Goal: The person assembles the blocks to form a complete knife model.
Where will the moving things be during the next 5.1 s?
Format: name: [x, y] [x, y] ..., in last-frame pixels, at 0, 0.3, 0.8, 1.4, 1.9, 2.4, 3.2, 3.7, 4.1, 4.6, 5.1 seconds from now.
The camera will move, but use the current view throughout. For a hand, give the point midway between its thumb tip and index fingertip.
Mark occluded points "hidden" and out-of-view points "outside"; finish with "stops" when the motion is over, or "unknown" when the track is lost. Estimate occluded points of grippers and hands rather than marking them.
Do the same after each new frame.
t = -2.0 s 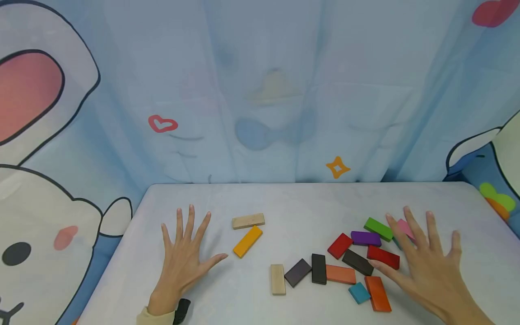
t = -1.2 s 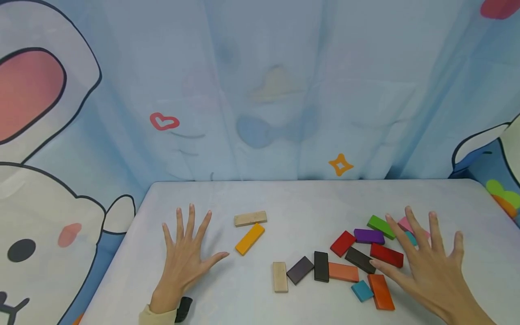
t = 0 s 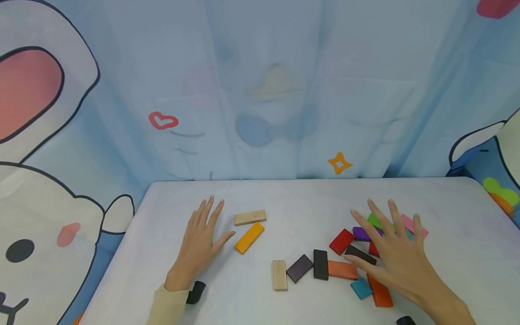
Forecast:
yellow block: [249, 237] [249, 237] [249, 237] [249, 237] [249, 237] [249, 244] [268, 242] [292, 224] [288, 220] [281, 219] [281, 220]
left hand: [245, 215] [257, 210] [265, 217] stops
right hand: [359, 231] [336, 230] [312, 236] [283, 240] [264, 242] [264, 242] [284, 239] [306, 223] [301, 219] [294, 219] [293, 219]

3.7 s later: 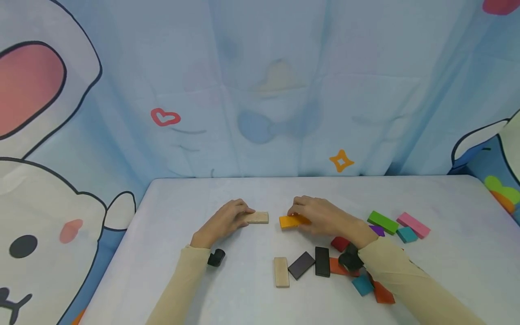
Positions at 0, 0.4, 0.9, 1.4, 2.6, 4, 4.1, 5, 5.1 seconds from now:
yellow block: [294, 221] [290, 217] [282, 217] stops
short natural wood block: [281, 272] [281, 272] [281, 272] [281, 272] [281, 272] [277, 279] [276, 280] [272, 278] [275, 274]
right hand: [307, 221] [302, 217] [295, 216] [295, 217] [293, 215] [289, 274] [289, 273] [286, 272] [289, 269]

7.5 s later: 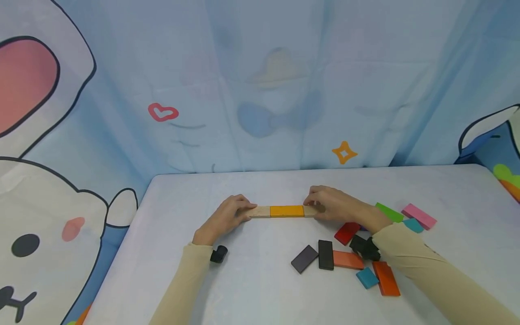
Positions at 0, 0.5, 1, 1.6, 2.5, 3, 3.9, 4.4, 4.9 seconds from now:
dark brown block: [305, 259] [305, 259] [305, 259] [304, 261] [303, 262] [311, 239] [346, 207] [343, 209] [339, 209]
right hand: [322, 212] [322, 210] [316, 227] [312, 264] [312, 264] [321, 242] [352, 209] [347, 210] [345, 211]

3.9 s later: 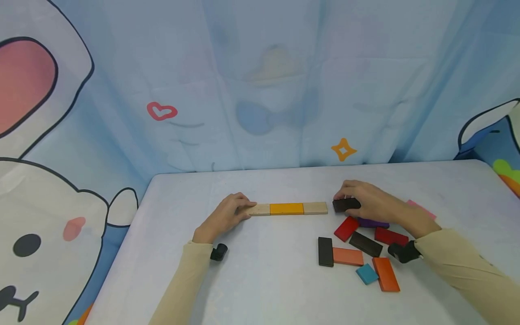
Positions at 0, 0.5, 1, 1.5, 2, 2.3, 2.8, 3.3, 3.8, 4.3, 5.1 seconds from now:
purple block: [374, 223] [374, 223] [374, 223] [374, 223] [374, 223] [374, 223] [372, 220] [377, 215] [374, 209] [367, 206] [364, 206]
right hand: [351, 206] [347, 208] [344, 208] [343, 208] [359, 197] [366, 207] [373, 220] [379, 216] [377, 211] [371, 209] [369, 209]

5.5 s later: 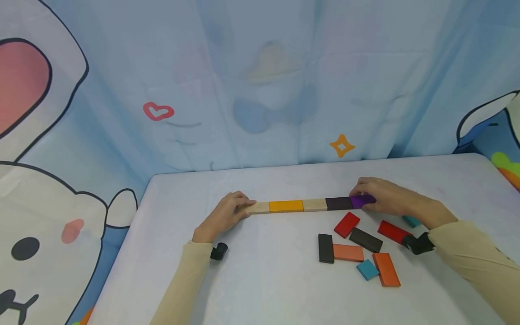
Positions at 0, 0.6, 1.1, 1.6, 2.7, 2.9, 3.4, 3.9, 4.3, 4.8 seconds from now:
short red block: [347, 225] [347, 225] [347, 225] [345, 227] [348, 230] [348, 230] [326, 216] [314, 213] stops
right hand: [368, 203] [371, 198] [355, 217] [353, 226] [354, 236] [354, 235] [333, 218] [321, 212] stops

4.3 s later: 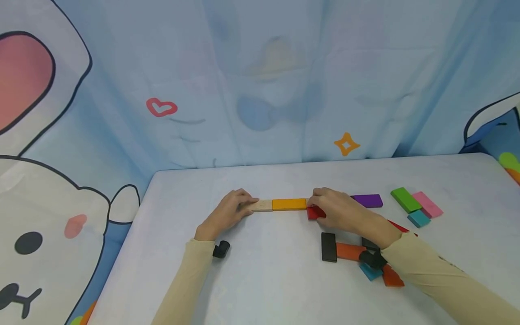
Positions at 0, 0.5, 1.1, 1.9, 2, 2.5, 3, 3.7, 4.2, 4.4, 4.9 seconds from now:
salmon orange block: [350, 252] [350, 252] [350, 252] [350, 252] [350, 252] [352, 251] [351, 251] [336, 230] [297, 215] [293, 214] [293, 214]
right hand: [325, 213] [324, 213] [325, 213] [343, 219] [347, 228] [356, 253] [354, 253] [341, 231] [306, 215] [301, 215] [300, 214]

